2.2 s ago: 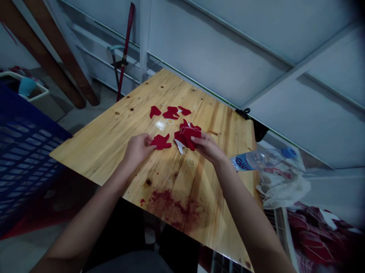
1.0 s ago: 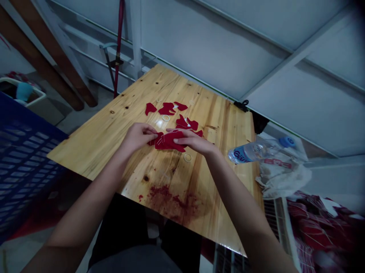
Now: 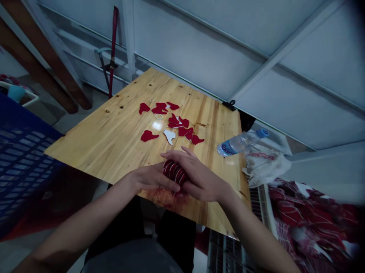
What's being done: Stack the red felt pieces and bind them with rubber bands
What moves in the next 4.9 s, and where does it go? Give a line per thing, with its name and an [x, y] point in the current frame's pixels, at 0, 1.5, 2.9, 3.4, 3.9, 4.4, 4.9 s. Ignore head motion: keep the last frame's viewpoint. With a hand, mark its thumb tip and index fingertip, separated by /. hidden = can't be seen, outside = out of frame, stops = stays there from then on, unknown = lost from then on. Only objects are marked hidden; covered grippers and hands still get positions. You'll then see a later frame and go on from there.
stack of red felt pieces: [175, 172] [185, 188] [169, 171] [169, 168] [163, 163] [164, 162] [163, 172]
rubber band: [179, 152] [179, 152] [179, 152] [179, 153] [179, 155] [179, 157] [193, 167]
left hand: [180, 191]/[184, 180] [197, 211]/[198, 190] [174, 186]/[176, 169] [167, 172]/[171, 160] [167, 166]/[163, 160] [167, 162]/[166, 160] [169, 178]/[164, 168]
right hand: [182, 183]/[164, 156] [171, 209]/[183, 174] [166, 176]/[165, 161] [177, 173]/[171, 159] [178, 163]/[175, 160] [177, 158]/[177, 161] [198, 155]/[190, 161]

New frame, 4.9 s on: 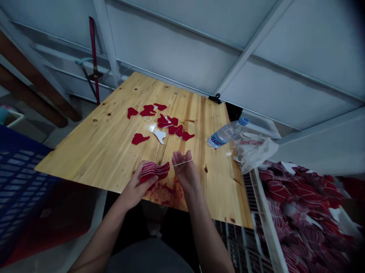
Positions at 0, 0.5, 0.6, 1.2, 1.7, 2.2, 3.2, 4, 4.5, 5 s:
stack of red felt pieces: [154, 171] [157, 170] [160, 175] [157, 185] [152, 175] [149, 178] [156, 173] [153, 228] [163, 206] [164, 193]
rubber band: [182, 162] [170, 170] [167, 171] [159, 164] [161, 172] [161, 178] [160, 174] [170, 228] [181, 198] [175, 197]
left hand: [159, 175]/[155, 167] [162, 175]/[159, 168] [163, 180]/[161, 173] [156, 191]/[157, 185] [155, 179]/[153, 174] [158, 189]/[155, 177] [154, 172]/[160, 172] [154, 245]/[151, 221] [174, 219]/[163, 209] [173, 203]/[163, 177]
right hand: [186, 150]/[180, 157] [158, 184]/[165, 150] [157, 180]/[163, 149] [154, 151]/[170, 156] [162, 158]/[158, 159] [149, 192]/[149, 162] [160, 180]/[159, 174] [186, 244]/[205, 230] [176, 198]/[175, 180] [170, 204]/[162, 194]

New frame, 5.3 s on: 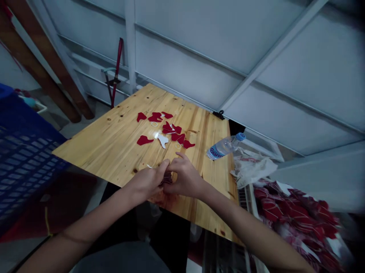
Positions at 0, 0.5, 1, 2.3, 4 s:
stack of red felt pieces: [167, 178] [194, 168] [336, 212] hidden hidden
rubber band: [181, 180] [196, 167] hidden hidden hidden
red felt piece: [144, 140] [144, 140] [144, 140] [144, 140] [131, 128]
red felt piece with white backing: [163, 141] [163, 141] [163, 141] hidden [144, 140]
red felt piece: [188, 144] [188, 144] [188, 144] [188, 144] [169, 153]
left hand: [161, 185]/[168, 164] [196, 173]/[195, 169] [257, 193]/[247, 181] unknown
right hand: [164, 186]/[164, 180] [201, 171]/[203, 171] [332, 210]/[329, 213] [187, 148]/[189, 144] [170, 133]/[174, 133]

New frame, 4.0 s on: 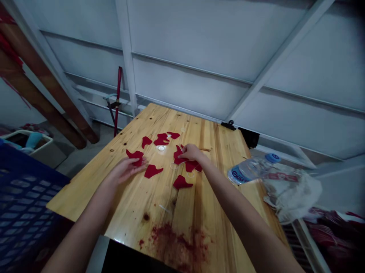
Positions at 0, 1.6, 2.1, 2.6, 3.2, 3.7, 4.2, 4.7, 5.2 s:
red felt piece: [136, 158] [124, 155] [125, 158] [120, 159] stops
red felt piece: [147, 141] [147, 141] [147, 141] [142, 152] [142, 155] hidden hidden hidden hidden
red felt piece: [161, 140] [161, 143] [154, 142] [141, 149] [143, 150] hidden hidden hidden hidden
red felt piece: [174, 135] [174, 135] [174, 135] [172, 134] [177, 138] [151, 150] hidden hidden hidden
stack of red felt pieces: hidden hidden hidden hidden hidden [144, 153] [138, 165] [145, 165] [145, 164]
red felt piece: hidden hidden hidden hidden hidden hidden [180, 160] [180, 159] [161, 161]
left hand: [140, 161]/[141, 157] [125, 152]/[120, 151] [126, 157]/[121, 149] [140, 157]/[142, 150] [140, 158]/[144, 153] [146, 162]/[137, 158] unknown
right hand: [180, 157]/[184, 157] [166, 144]/[167, 144] [156, 143]/[157, 139] [168, 133]/[171, 133] [175, 138]/[175, 138] [148, 152]/[151, 152] [142, 164]/[137, 153] [176, 154]/[180, 154] [165, 161]/[167, 161]

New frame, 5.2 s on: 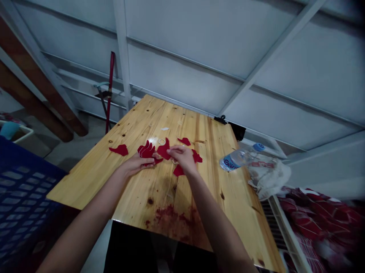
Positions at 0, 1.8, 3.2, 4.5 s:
red felt piece: [197, 157] [197, 157] [195, 160] [189, 166]
right hand: [167, 151]/[168, 151] [180, 170]/[181, 167] [194, 165]/[197, 159] [192, 168]/[196, 161]

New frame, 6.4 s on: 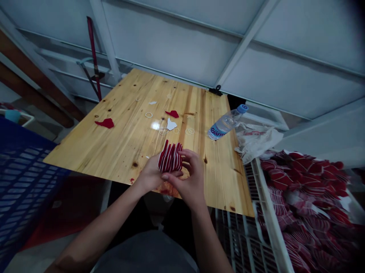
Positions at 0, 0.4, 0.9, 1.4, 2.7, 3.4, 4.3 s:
stack of red felt pieces: [171, 159] [166, 165] [172, 170] [175, 172] [139, 138] [149, 148] [173, 158]
right hand: [162, 172]/[177, 154] [162, 190]/[164, 153] [167, 180]/[165, 157] [172, 180]/[169, 161] [175, 120]/[176, 121] [152, 148]/[152, 132] [172, 166]/[169, 153]

